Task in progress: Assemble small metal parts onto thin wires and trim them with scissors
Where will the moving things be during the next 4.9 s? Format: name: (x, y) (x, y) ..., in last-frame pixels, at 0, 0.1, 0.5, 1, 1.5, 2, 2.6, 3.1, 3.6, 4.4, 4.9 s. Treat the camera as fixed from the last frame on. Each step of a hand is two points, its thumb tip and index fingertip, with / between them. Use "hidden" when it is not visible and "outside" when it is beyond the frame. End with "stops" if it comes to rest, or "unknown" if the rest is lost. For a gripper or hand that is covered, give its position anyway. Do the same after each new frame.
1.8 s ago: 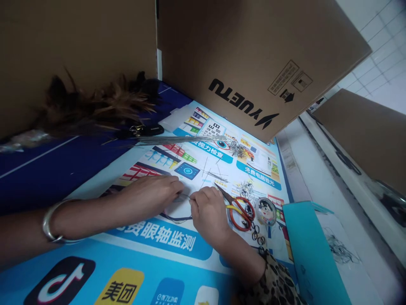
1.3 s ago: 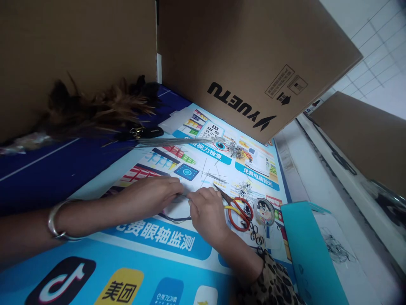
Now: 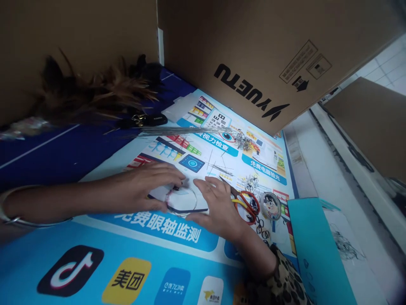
left hand: (168, 203)/(184, 187) (165, 208)/(183, 188) (167, 206)/(179, 193) (168, 205)/(180, 194) (163, 204)/(182, 192) (163, 205)/(173, 216) (167, 193)/(169, 193) (172, 199)/(170, 201) (171, 187)/(167, 193) (165, 188)/(162, 192) (155, 184)/(152, 189)
right hand: (186, 213)/(193, 182) (184, 216)/(191, 182) (182, 218)/(190, 183) (183, 214)/(188, 185) (199, 204)/(193, 192) (200, 204)/(191, 204) (191, 215)/(189, 206) (186, 217)/(187, 216) (187, 216)/(186, 219) (183, 219)/(188, 210) (193, 214)/(200, 214)

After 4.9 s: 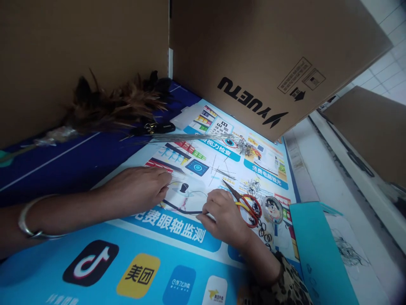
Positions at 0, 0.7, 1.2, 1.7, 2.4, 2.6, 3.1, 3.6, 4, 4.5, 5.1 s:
left hand: (164, 186)/(161, 191) (163, 206)/(184, 183) (166, 205)/(184, 189) (166, 205)/(181, 190) (169, 206)/(182, 192) (166, 207)/(183, 189) (156, 195)/(180, 186) (157, 194)/(179, 188) (157, 195)/(178, 189) (179, 241)/(199, 218) (180, 251)/(198, 221)
right hand: (198, 215)/(204, 216) (205, 214)/(208, 214) (205, 214)/(208, 213) (205, 214)/(208, 213) (202, 217)/(204, 217) (206, 217)/(206, 209) (209, 214)/(200, 189) (202, 214)/(197, 186) (196, 217)/(197, 187) stops

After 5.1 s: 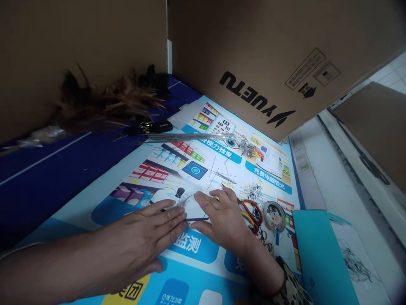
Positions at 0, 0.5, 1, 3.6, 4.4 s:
left hand: (172, 265)/(192, 231) (161, 210)/(175, 199) (165, 231)/(186, 224) unknown
right hand: (189, 227)/(194, 196) (190, 227)/(192, 204) (190, 226)/(192, 204) (253, 225)/(250, 220) unknown

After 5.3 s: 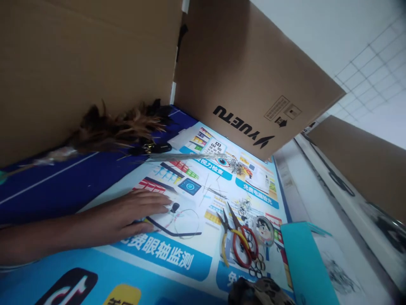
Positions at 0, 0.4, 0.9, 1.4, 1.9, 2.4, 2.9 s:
left hand: (154, 223)/(173, 208) (153, 210)/(166, 205) (134, 164)/(138, 157) (134, 161)/(131, 166) (119, 160)/(127, 161) (114, 153)/(119, 155) (147, 162)/(145, 164)

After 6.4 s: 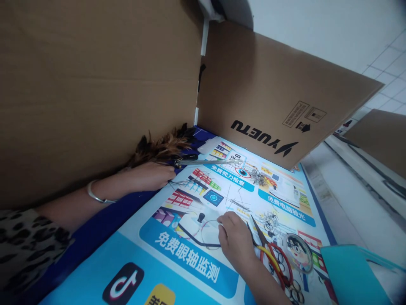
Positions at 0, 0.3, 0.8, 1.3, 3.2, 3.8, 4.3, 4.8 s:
thin metal wire: (178, 181) (178, 183) (170, 169) (197, 175) (201, 174) (202, 184) (200, 184) (200, 178)
left hand: (170, 181)/(170, 185) (164, 180)/(164, 184) (156, 172)/(153, 177) (191, 182)/(186, 185) (197, 178)/(196, 177) (201, 186)/(199, 185) (201, 191)/(199, 189) (201, 183)/(198, 184)

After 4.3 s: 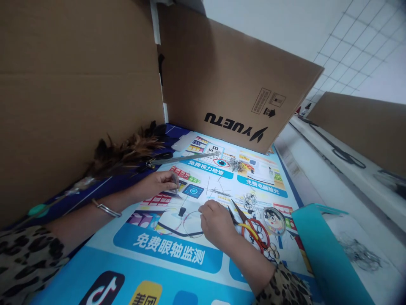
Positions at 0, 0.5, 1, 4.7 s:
thin metal wire: (178, 180) (174, 173) (174, 174) (203, 181)
left hand: (179, 186)/(177, 185) (176, 178)/(174, 180) (173, 178)/(176, 179) unknown
right hand: (203, 216)/(198, 211) (201, 208)/(198, 209) (183, 197)/(186, 199) (222, 186)/(223, 186)

